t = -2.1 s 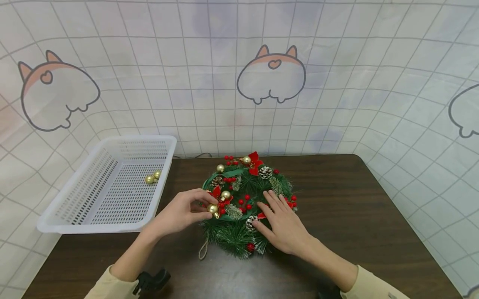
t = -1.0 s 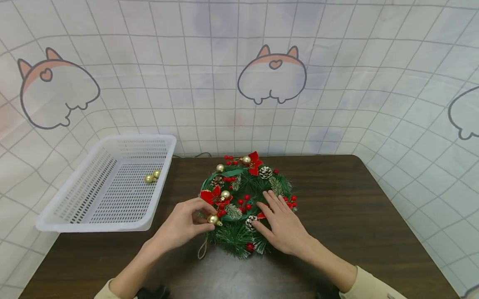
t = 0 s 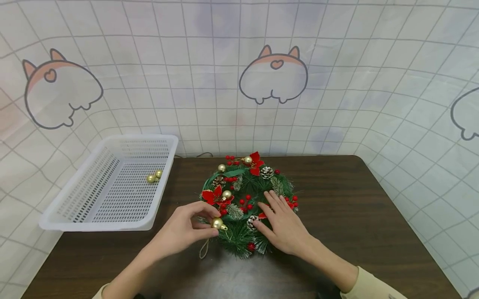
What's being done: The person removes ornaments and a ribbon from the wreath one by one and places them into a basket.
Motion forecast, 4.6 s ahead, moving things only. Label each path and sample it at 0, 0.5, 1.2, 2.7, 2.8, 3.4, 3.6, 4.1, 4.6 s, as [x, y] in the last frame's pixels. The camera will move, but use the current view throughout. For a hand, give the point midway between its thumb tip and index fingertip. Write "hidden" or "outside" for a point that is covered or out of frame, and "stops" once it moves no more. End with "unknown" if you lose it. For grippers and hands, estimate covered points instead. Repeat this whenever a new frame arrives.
small gold ball ornament: [217, 223] [196, 201] [174, 178] [144, 149] [143, 148] [144, 148] [145, 149] [149, 158] [150, 165]
left hand: [219, 222] [199, 201] [177, 178] [149, 149] [149, 148] [149, 148] [150, 149] [153, 158] [155, 164]

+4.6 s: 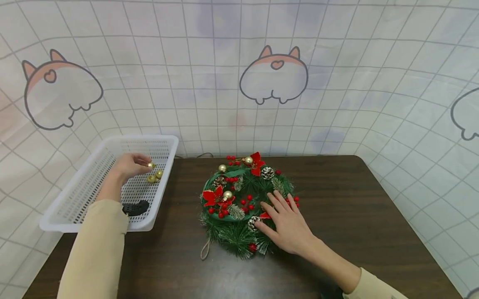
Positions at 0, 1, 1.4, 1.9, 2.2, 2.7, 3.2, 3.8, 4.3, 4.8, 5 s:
left hand: [155, 165] [158, 165] [161, 158] [174, 153] [185, 156] [206, 169] [225, 184] [231, 191] [230, 193] [227, 190] [225, 187]

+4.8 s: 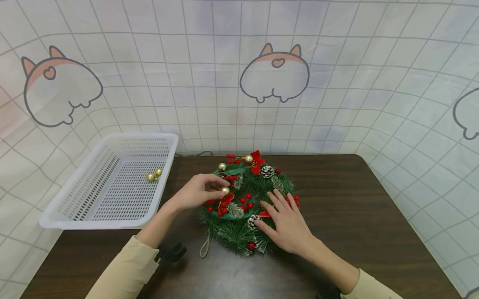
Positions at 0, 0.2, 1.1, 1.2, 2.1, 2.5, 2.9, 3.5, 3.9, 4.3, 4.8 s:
small gold ball ornament: [225, 191] [222, 189] [218, 189] [218, 189] [232, 192] [234, 194] [239, 199] [233, 203] [230, 204] [231, 196] [231, 202]
left hand: [227, 189] [224, 185] [220, 189] [220, 188] [233, 190] [236, 193] [242, 197] [234, 200] [231, 202] [231, 194] [232, 202]

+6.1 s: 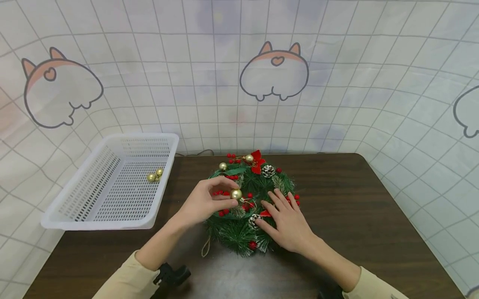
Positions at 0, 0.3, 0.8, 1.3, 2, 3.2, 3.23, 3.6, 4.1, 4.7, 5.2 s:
small gold ball ornament: [237, 195] [224, 183] [194, 163] [166, 143] [147, 140] [151, 152] [151, 152] [152, 159] [153, 170] [152, 176] [154, 183]
left hand: [237, 193] [225, 182] [196, 164] [170, 144] [153, 141] [157, 152] [157, 153] [158, 158] [158, 168] [157, 175] [156, 172]

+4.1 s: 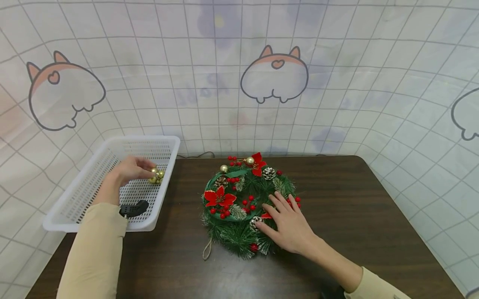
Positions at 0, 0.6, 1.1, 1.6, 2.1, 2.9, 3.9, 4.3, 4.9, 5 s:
small gold ball ornament: [154, 172] [153, 178] [155, 186] stops
left hand: [159, 170] [158, 177] [157, 174] [164, 162] [179, 158] [209, 160] [223, 165] stops

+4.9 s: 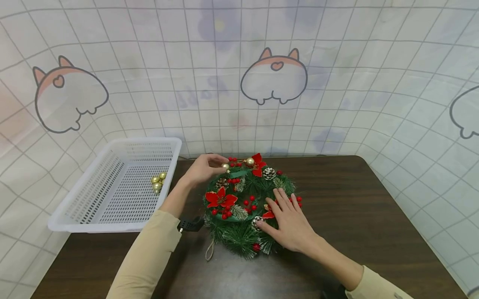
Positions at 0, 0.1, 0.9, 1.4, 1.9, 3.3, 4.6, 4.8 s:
small gold ball ornament: [225, 167] [226, 168] [231, 172] [228, 170] [214, 165] [155, 150] [159, 170] [160, 176]
left hand: [227, 165] [228, 166] [232, 170] [230, 169] [217, 163] [158, 149] [163, 168] [164, 174]

